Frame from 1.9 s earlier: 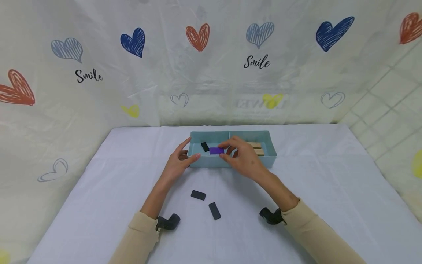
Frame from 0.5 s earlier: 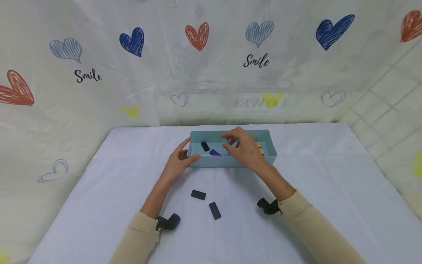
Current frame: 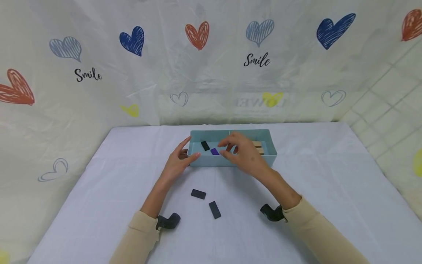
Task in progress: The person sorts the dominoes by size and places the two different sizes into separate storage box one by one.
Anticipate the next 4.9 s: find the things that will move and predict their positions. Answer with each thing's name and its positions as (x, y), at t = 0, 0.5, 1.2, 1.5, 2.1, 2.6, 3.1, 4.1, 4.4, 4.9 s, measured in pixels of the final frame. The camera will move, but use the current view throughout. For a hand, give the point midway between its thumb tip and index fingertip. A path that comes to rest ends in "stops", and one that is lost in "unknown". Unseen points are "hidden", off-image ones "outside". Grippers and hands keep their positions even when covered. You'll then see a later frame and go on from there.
black domino: (215, 210) (215, 210) (215, 210) (215, 210) (215, 210) (215, 210) (214, 210) (214, 211) (214, 206) (213, 193)
right hand: (224, 151) (221, 162) (220, 175) (217, 180) (215, 193) (215, 206) (214, 215) (217, 215) (217, 209) (217, 198)

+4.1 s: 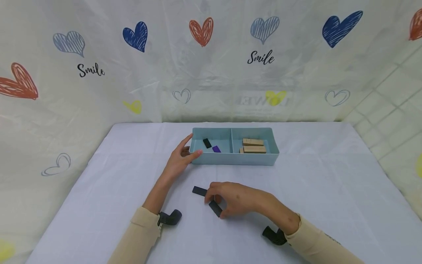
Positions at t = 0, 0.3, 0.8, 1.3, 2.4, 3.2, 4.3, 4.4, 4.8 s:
black domino: (216, 208) (215, 203) (215, 190) (217, 175) (222, 147) (224, 139) stops
right hand: (218, 212) (218, 206) (218, 195) (220, 179) (226, 152) (228, 144) (225, 149) (224, 151) (222, 157)

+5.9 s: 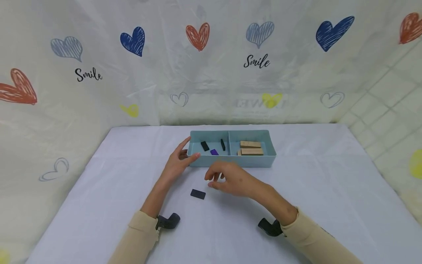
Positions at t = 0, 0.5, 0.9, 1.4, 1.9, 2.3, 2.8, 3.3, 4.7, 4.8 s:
black domino: (198, 194) (198, 194) (198, 194) (198, 194) (198, 194) (198, 195) (198, 194) (197, 195) (199, 187) (199, 185)
right hand: (213, 184) (211, 195) (211, 198) (210, 203) (207, 206) (204, 203) (205, 201) (201, 198) (202, 190) (202, 188)

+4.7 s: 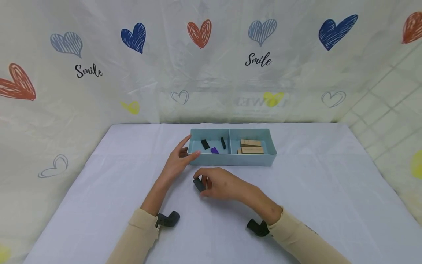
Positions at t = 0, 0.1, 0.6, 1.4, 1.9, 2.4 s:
black domino: (199, 185) (200, 183) (202, 174) (212, 155) (215, 148) (221, 150)
right hand: (203, 188) (203, 187) (206, 178) (214, 158) (217, 150) (221, 144)

